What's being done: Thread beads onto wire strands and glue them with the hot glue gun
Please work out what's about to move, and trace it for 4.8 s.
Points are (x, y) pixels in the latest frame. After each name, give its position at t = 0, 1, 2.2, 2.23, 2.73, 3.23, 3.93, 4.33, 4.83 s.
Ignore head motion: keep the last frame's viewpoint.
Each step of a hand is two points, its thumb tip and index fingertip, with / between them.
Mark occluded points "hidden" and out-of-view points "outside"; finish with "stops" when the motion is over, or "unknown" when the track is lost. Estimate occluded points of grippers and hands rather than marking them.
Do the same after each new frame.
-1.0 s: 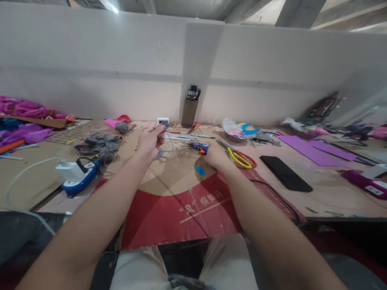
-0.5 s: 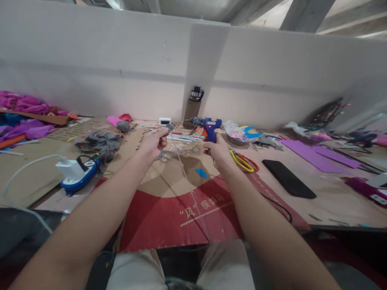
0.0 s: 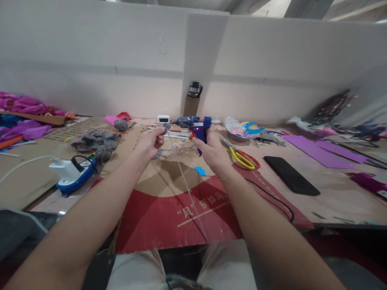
blue hot glue gun: (198, 127) (194, 129) (194, 129) (194, 129) (194, 129) (201, 129) (218, 151) stops
small gray craft piece with trailing yarn: (167, 127) (167, 128) (167, 128) (167, 128) (167, 127) (164, 127) (178, 134) (185, 134) (187, 134)
left hand: (165, 128)/(163, 129) (169, 129)/(166, 129) (168, 129)/(166, 131) (168, 129)/(166, 131) (169, 129)/(166, 131) (165, 129)/(160, 130) (175, 136)/(175, 136) (185, 136)/(182, 135) (187, 136)/(185, 135)
right hand: (195, 138)/(193, 128) (191, 140)/(192, 127) (192, 141)/(191, 129) (192, 142)/(190, 129) (191, 142)/(190, 130) (197, 137)/(199, 132) (179, 138)/(184, 136) (190, 135)/(190, 137) (190, 136)/(189, 140)

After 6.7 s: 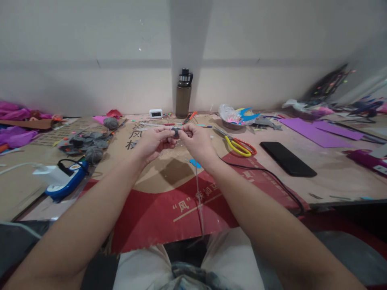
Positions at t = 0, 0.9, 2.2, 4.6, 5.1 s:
blue hot glue gun: (208, 142) (208, 142) (208, 142) hidden (180, 118)
small gray craft piece with trailing yarn: (176, 132) (174, 135) (174, 139) (152, 116) (152, 116)
left hand: (176, 133)/(176, 134) (173, 138)/(172, 140) (174, 142)/(174, 144) (152, 118)/(151, 120) (153, 118)/(152, 120)

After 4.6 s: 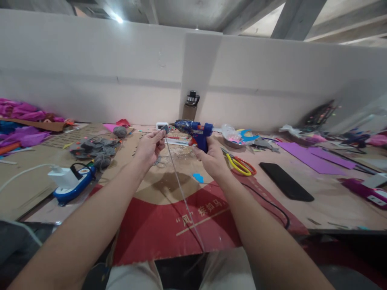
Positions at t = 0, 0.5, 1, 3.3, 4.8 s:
blue hot glue gun: hidden (193, 136) (193, 136) (200, 155) (209, 157)
small gray craft piece with trailing yarn: (165, 130) (165, 130) (165, 130) (170, 129) (175, 136)
left hand: (165, 132)/(164, 133) (166, 132)/(164, 134) (167, 132)/(166, 134) (168, 132)/(169, 132) (175, 138)/(175, 139)

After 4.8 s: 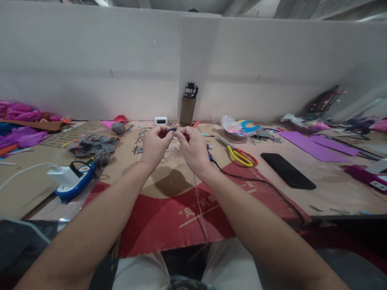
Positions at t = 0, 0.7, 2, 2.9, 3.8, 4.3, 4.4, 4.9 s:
small gray craft piece with trailing yarn: (173, 130) (169, 135) (180, 135) (178, 138) (177, 141) (169, 139) (162, 132) (114, 116)
left hand: (173, 132)/(173, 133) (175, 136)/(176, 135) (181, 137)/(180, 139) (179, 140)/(178, 142) (180, 143)/(177, 145) (170, 140)/(168, 142) (162, 134)/(160, 134) (118, 117)/(115, 118)
right hand: (177, 131)/(177, 138) (174, 136)/(171, 138) (183, 134)/(183, 137) (181, 138)/(181, 142) (181, 141)/(182, 146) (179, 146)/(178, 151) (180, 146)/(179, 150) (187, 146)/(190, 148)

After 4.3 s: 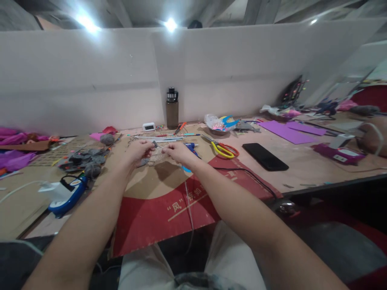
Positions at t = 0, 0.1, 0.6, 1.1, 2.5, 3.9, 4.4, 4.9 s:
small gray craft piece with trailing yarn: (154, 144) (147, 139) (100, 130) (115, 126) (128, 129) (146, 133) stops
left hand: (156, 145)/(154, 147) (147, 140)/(145, 141) (104, 131)/(101, 132) (118, 128)/(116, 129) (129, 129)/(129, 130) (145, 135)/(146, 135) stops
right hand: (164, 150)/(164, 154) (164, 149)/(164, 153) (172, 149)/(174, 150) (138, 79)/(138, 91) (136, 142)/(142, 144) (178, 166)/(181, 168) (173, 168)/(173, 173) (174, 165)/(173, 167)

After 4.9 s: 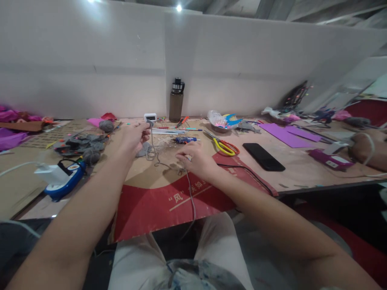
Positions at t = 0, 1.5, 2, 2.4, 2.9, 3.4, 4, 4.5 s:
yellow-handled scissors: (220, 146) (209, 127) (175, 149) (174, 150) (172, 149) (171, 148) (173, 146) (173, 145)
right hand: (177, 157)/(176, 159) (206, 136)/(204, 122) (171, 150)/(167, 147) (174, 152)/(168, 145) (172, 151)/(171, 142) (174, 151)/(172, 138) (176, 149)/(173, 138) (177, 147)/(175, 137)

